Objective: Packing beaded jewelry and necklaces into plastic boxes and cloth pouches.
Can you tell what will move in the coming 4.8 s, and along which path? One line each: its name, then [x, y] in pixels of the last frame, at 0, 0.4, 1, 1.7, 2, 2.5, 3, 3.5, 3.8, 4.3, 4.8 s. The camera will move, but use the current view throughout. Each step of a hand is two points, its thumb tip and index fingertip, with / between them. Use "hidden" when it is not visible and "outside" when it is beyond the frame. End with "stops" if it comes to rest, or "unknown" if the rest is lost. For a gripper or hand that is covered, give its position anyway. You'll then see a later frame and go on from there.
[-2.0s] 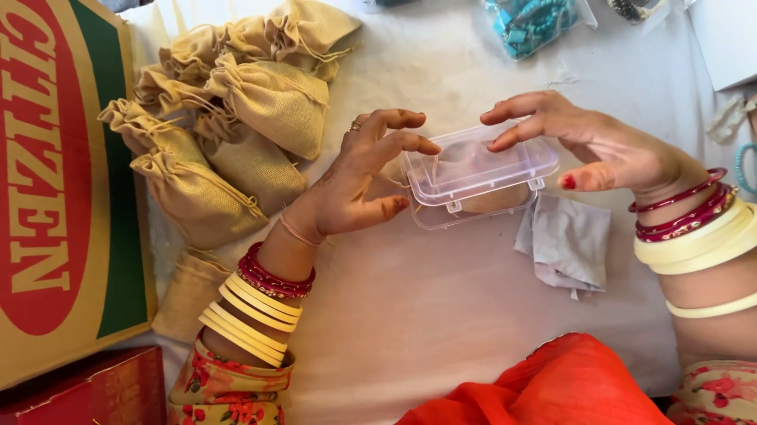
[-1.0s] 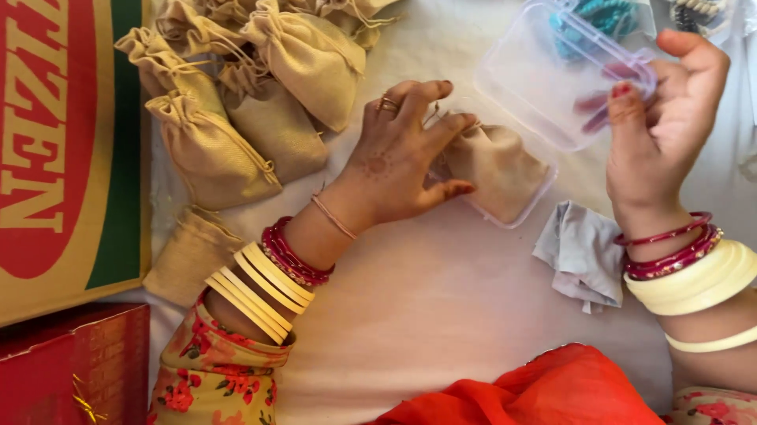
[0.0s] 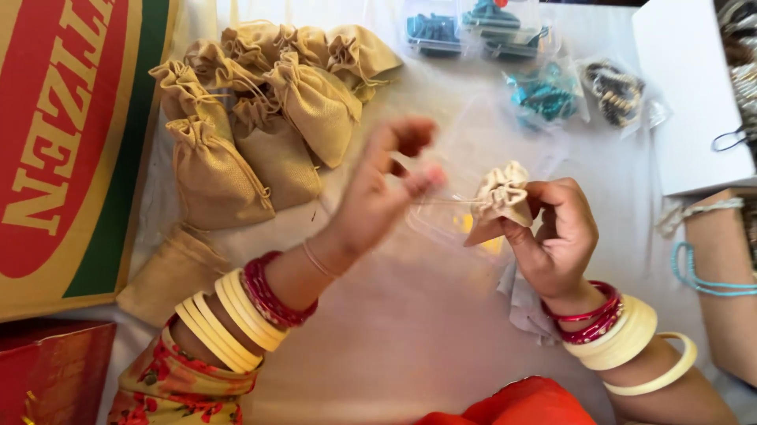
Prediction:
small burlap drawstring pouch: [499, 207] [485, 216] [488, 231] [479, 217] [473, 217] [464, 233] [459, 227] [457, 227] [453, 222] [448, 221] [448, 217]
left hand: [437, 169]/[433, 129] [455, 214]/[469, 198] [464, 219]/[467, 212] [473, 250]/[479, 195] [466, 241]/[472, 189] [454, 241]/[463, 230] [440, 227]/[447, 204] [439, 209]/[455, 187] [430, 186]/[448, 160] [425, 205]/[434, 172] [427, 219]/[442, 195]
right hand: [497, 221]/[514, 199] [510, 225]/[511, 172] [504, 234]/[516, 226] [509, 228]/[517, 199] [482, 240]/[492, 188] [480, 260]/[480, 234] [472, 240]/[482, 202] [469, 225]/[477, 212] [472, 229]/[482, 220] [470, 229]/[463, 206] [466, 229]/[473, 206]

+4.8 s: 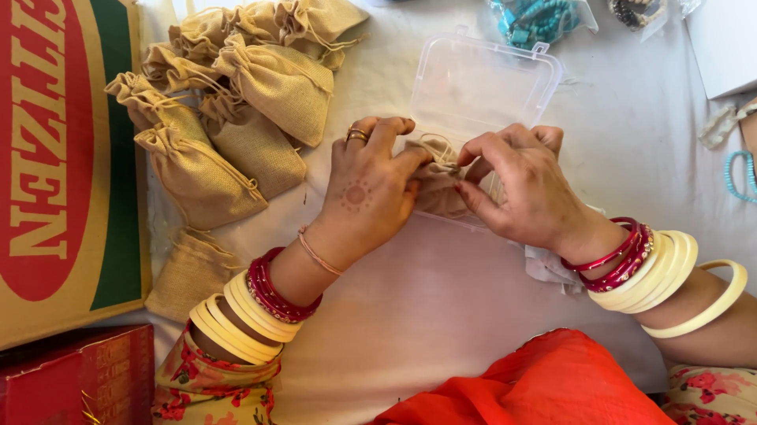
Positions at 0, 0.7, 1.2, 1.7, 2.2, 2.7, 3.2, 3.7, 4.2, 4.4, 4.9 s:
clear hinged plastic box: [466, 159] [463, 162] [454, 169] [458, 179] [459, 180] [458, 181] [455, 184] [455, 185] [456, 183] [458, 179] [457, 185]
small burlap drawstring pouch: [440, 179] [418, 156] [418, 165] [420, 174] [428, 172] [436, 171] [425, 172] stops
left hand: [416, 187]/[424, 158] [417, 166]/[418, 125] [425, 173]/[419, 145] [414, 167]/[416, 158] [418, 171]/[417, 161] [428, 190]/[423, 165] [434, 201]/[419, 151] [435, 201]/[414, 132] [436, 210]/[417, 121] [437, 212]/[421, 128] [433, 208]/[419, 146]
right hand: [461, 188]/[464, 162] [458, 190]/[436, 181] [454, 219]/[448, 216] [448, 196]/[456, 187] [457, 156]/[443, 145] [481, 190]/[482, 176] [446, 168]/[453, 115] [465, 160]/[455, 153] [447, 189]/[432, 174] [443, 199]/[431, 174] [461, 205]/[448, 181]

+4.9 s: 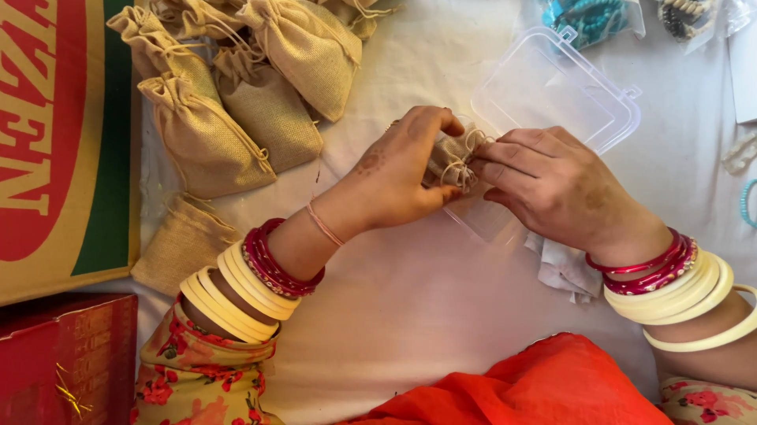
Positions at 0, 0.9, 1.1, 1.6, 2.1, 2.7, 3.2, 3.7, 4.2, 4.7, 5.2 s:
clear hinged plastic box: [492, 177] [497, 185] [495, 186] [500, 187] [495, 172] [490, 179] [490, 165] [498, 170] [514, 160] [498, 170] [498, 170]
small burlap drawstring pouch: [457, 159] [458, 172] [456, 170] [460, 172] [454, 159] [453, 160] [454, 147] [457, 157] [463, 150] [470, 144] [476, 136]
small burlap drawstring pouch: [206, 144] [206, 144] [206, 144] [206, 144] [206, 144] [206, 144] [201, 128] [327, 92] [491, 159] [479, 146] [512, 169]
left hand: [458, 198]/[453, 130] [442, 184]/[443, 137] [446, 183]/[443, 142] [451, 185]/[441, 148] [316, 11]/outside unknown
right hand: [488, 198]/[481, 171] [471, 197]/[464, 150] [467, 206]/[459, 150] [475, 194]/[457, 166] [476, 185]/[463, 141] [465, 196]/[468, 155] [457, 200]/[452, 178] [464, 205]/[466, 167] [469, 210]/[458, 191] [513, 182]/[525, 150] [543, 175]/[549, 137]

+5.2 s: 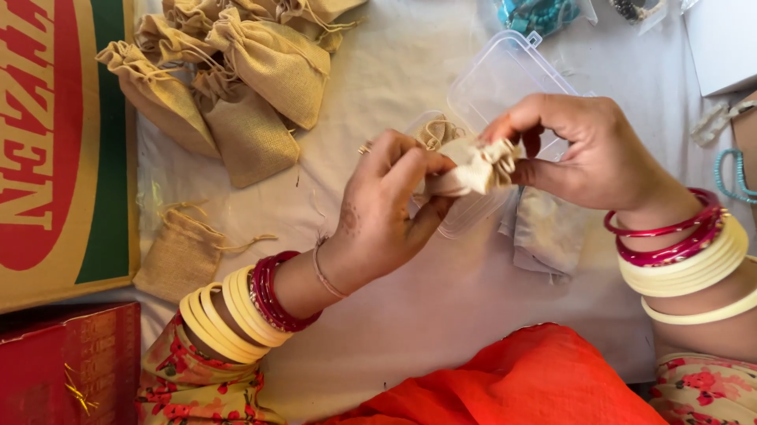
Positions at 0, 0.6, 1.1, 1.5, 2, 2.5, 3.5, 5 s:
small burlap drawstring pouch: [473, 168] [471, 194] [463, 199] [464, 201] [476, 195] [476, 190] [460, 202] [469, 193]
left hand: [450, 196]/[443, 162] [452, 215]/[443, 169] [438, 210]/[428, 146] [440, 196]/[451, 165] [451, 200]/[455, 179] [451, 198]/[443, 191] [404, 190]/[417, 184] [424, 184]/[432, 179]
right hand: [501, 170]/[499, 134] [494, 192]/[488, 155] [488, 193]/[480, 155] [492, 188]/[474, 175] [516, 200]/[508, 159] [500, 158]/[501, 141] [466, 206]/[443, 163] [550, 121]/[585, 40]

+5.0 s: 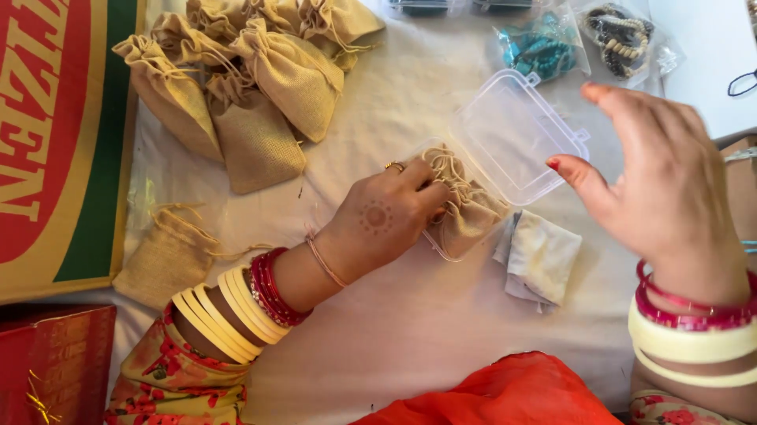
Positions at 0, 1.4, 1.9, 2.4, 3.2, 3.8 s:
clear hinged plastic box: [466, 191] [483, 175] [472, 178] [483, 184] outside outside
small burlap drawstring pouch: [438, 169] [456, 171] [458, 161] [530, 57] outside outside
small burlap drawstring pouch: [468, 217] [500, 176] [491, 180] [574, 61] outside outside
left hand: [429, 205]/[438, 200] [435, 217]/[436, 194] [449, 197]/[446, 188] [460, 214]/[455, 182] [456, 131]/[438, 129] [454, 131]/[437, 125]
right hand: [553, 158]/[591, 92] [527, 221]/[513, 193] [502, 224]/[513, 194] [502, 225]/[513, 189] outside outside

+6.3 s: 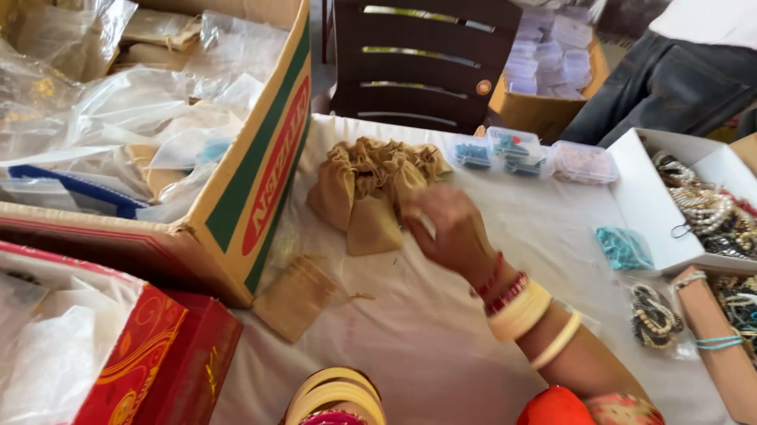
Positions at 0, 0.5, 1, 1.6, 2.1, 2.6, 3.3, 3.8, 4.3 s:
folded light grey cloth: [557, 306] [557, 306] [557, 306] [557, 306] [557, 306] [557, 306] [534, 319] [526, 219] [563, 222]
clear hinged plastic box: hidden hidden hidden hidden hidden outside [485, 151] [543, 198] [593, 205]
right hand: [409, 220]/[410, 209] [413, 204]/[427, 173] [640, 334]/[671, 306] outside outside outside [543, 350]/[527, 313] [540, 236]/[536, 214] [536, 220]/[565, 195]

